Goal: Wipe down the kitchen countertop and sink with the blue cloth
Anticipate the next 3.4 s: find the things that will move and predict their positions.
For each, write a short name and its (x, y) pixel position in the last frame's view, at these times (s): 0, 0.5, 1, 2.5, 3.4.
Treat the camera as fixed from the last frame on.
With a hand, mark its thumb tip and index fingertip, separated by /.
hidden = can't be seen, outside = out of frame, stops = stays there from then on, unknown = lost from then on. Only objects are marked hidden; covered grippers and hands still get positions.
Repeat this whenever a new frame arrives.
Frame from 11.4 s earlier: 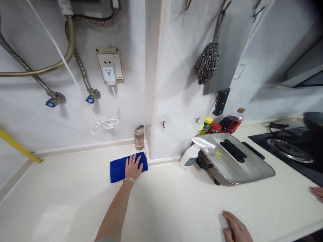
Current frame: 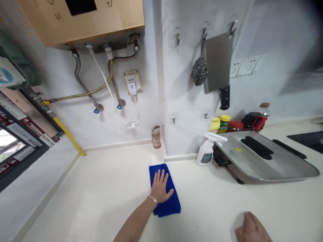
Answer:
blue cloth: (165, 190) (192, 220) (200, 201) (160, 183) (132, 208)
left hand: (173, 191)/(168, 174) (207, 226)/(196, 196) (215, 205)/(203, 182) (165, 179)/(163, 169) (138, 200)/(131, 189)

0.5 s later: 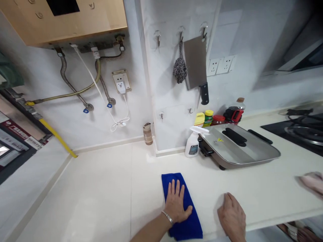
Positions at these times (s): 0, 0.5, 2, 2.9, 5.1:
blue cloth: (181, 206) (188, 189) (152, 177) (126, 203) outside
left hand: (193, 210)/(184, 185) (200, 191)/(191, 173) (157, 173)/(155, 164) (131, 195)/(125, 186) outside/(135, 222)

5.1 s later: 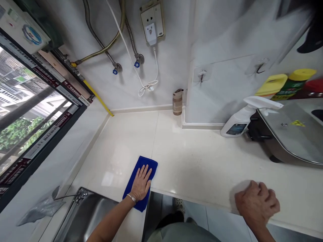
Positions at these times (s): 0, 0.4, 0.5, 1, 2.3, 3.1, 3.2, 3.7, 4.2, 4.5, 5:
blue cloth: (140, 183) (144, 163) (144, 158) (149, 143) (201, 171) (194, 181) (199, 182) (216, 173) (218, 173) (227, 177) (272, 188)
left hand: (150, 181)/(152, 169) (152, 160)/(154, 151) (153, 156)/(154, 147) (157, 139)/(154, 132) (218, 182)/(222, 167) (198, 199)/(214, 194) (204, 199)/(220, 197) (226, 191)/(242, 189) (181, 155)/(184, 145) (172, 163)/(173, 153) (169, 178)/(164, 166)

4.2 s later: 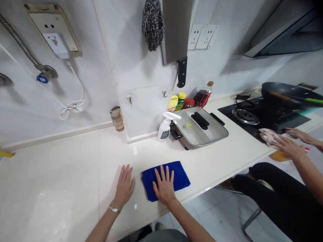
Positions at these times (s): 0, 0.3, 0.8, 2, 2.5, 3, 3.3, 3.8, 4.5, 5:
blue cloth: (165, 180) (171, 180) (193, 174) (215, 162) (201, 180) (198, 185) (188, 190) (163, 194) (196, 188) (190, 193)
left hand: (133, 179)/(134, 168) (126, 194)/(124, 181) (127, 216)/(118, 203) (127, 210)/(117, 203) (127, 213)/(118, 204) (96, 227)/(96, 218) outside/(89, 232) outside outside outside
right hand: (155, 181)/(156, 168) (163, 184)/(161, 171) (184, 178)/(181, 166) (203, 163)/(204, 154) (190, 181)/(190, 169) (188, 187)/(187, 175) (177, 193)/(176, 180) (151, 206)/(150, 187) (189, 193)/(183, 179) (178, 204)/(168, 199)

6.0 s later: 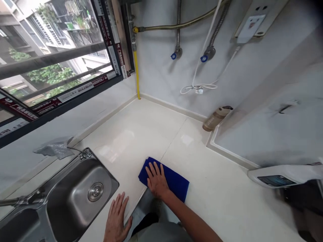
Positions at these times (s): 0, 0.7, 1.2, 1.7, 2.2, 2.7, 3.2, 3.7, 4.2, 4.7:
blue cloth: (165, 180) (222, 192) (262, 240) (236, 195) (231, 185) (223, 182) (231, 183) (224, 177) (225, 175) (221, 176)
left hand: (128, 215)/(129, 198) (154, 170)/(156, 162) (153, 157)/(155, 154) (152, 157)/(153, 155) (152, 155)/(153, 154) (157, 153)/(158, 153) (236, 189)/(244, 183) (230, 179)/(240, 170) (234, 179)/(242, 169) (227, 180)/(237, 171)
right hand: (148, 179)/(146, 167) (205, 177)/(207, 167) (244, 208)/(253, 202) (225, 173)/(234, 168) (225, 169)/(231, 164) (223, 184)/(229, 177) (259, 241)/(264, 230) (258, 239)/(267, 229) stops

